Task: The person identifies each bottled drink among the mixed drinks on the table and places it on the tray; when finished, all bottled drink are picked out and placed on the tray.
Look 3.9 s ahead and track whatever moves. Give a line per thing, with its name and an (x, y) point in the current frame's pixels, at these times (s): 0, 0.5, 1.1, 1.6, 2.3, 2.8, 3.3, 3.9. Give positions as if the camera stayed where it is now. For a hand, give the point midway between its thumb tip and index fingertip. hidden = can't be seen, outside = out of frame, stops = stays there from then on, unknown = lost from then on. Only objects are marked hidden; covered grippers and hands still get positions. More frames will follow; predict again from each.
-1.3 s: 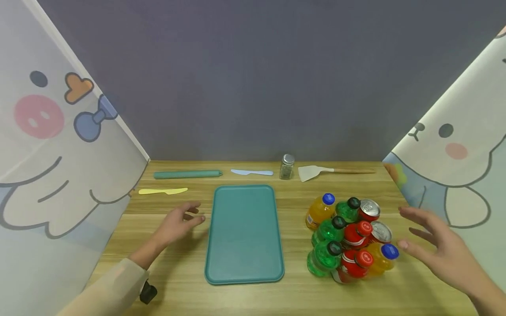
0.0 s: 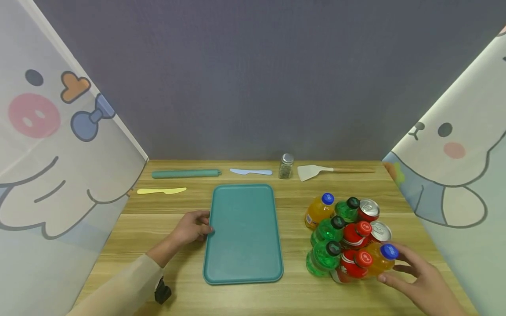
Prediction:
orange soda bottle with blue cap: (380, 260) (380, 260) (390, 256) (406, 236) (337, 178) (268, 164) (234, 163) (221, 178)
right hand: (388, 265) (387, 265) (406, 258) (431, 232) (350, 171) (270, 152) (229, 153) (215, 170)

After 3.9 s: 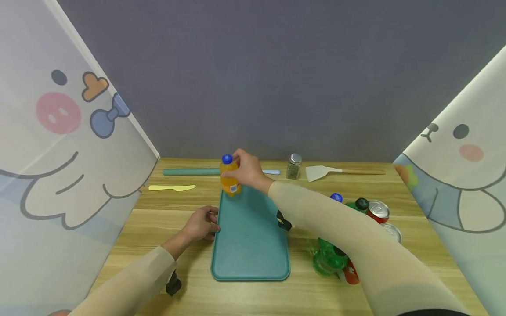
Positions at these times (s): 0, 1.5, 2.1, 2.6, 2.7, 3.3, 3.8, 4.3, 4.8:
right hand: (224, 168) (224, 174) (251, 157) (318, 171) (336, 175) (383, 214) (384, 238) (376, 237) (374, 238)

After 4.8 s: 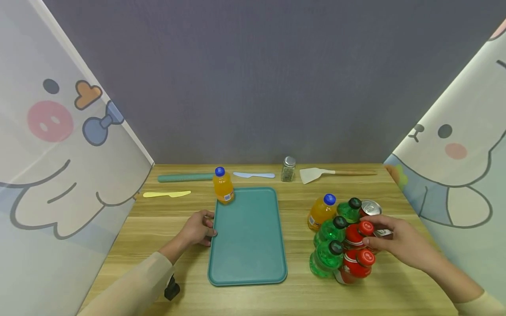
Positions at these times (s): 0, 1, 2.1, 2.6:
red bottle with red cap: (358, 235) (363, 231) (360, 181) (305, 169)
right hand: (366, 235) (376, 226) (378, 161) (312, 145)

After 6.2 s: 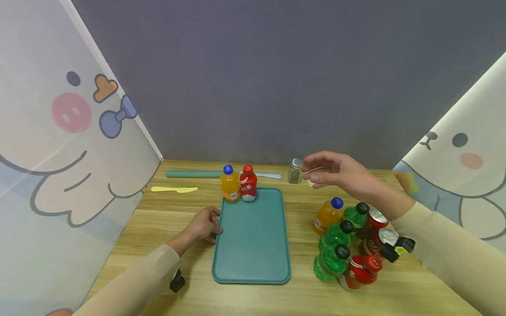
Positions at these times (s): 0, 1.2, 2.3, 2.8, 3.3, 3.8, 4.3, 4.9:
red bottle with red cap: (360, 273) (360, 273) (359, 270) (359, 270) (360, 271) (375, 264) (389, 241) (356, 194)
right hand: (309, 170) (385, 264) (365, 273) (363, 271) (366, 271) (385, 265) (401, 243) (366, 188)

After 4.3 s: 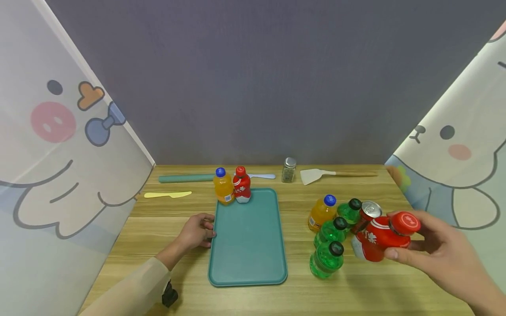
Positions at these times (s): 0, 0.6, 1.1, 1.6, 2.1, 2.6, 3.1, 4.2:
red bottle with red cap: (382, 237) (348, 191) (310, 166) (284, 164) (266, 178) (261, 183) stops
right hand: (395, 239) (357, 185) (312, 157) (282, 155) (263, 170) (259, 176) (260, 177) (264, 177)

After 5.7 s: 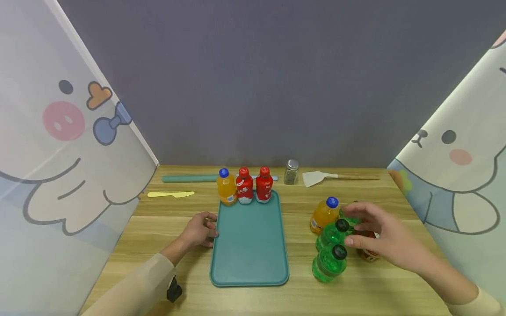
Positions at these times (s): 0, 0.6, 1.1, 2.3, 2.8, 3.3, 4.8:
right hand: (350, 229) (359, 253) (354, 262) (338, 269) (333, 269) (331, 261) (329, 269)

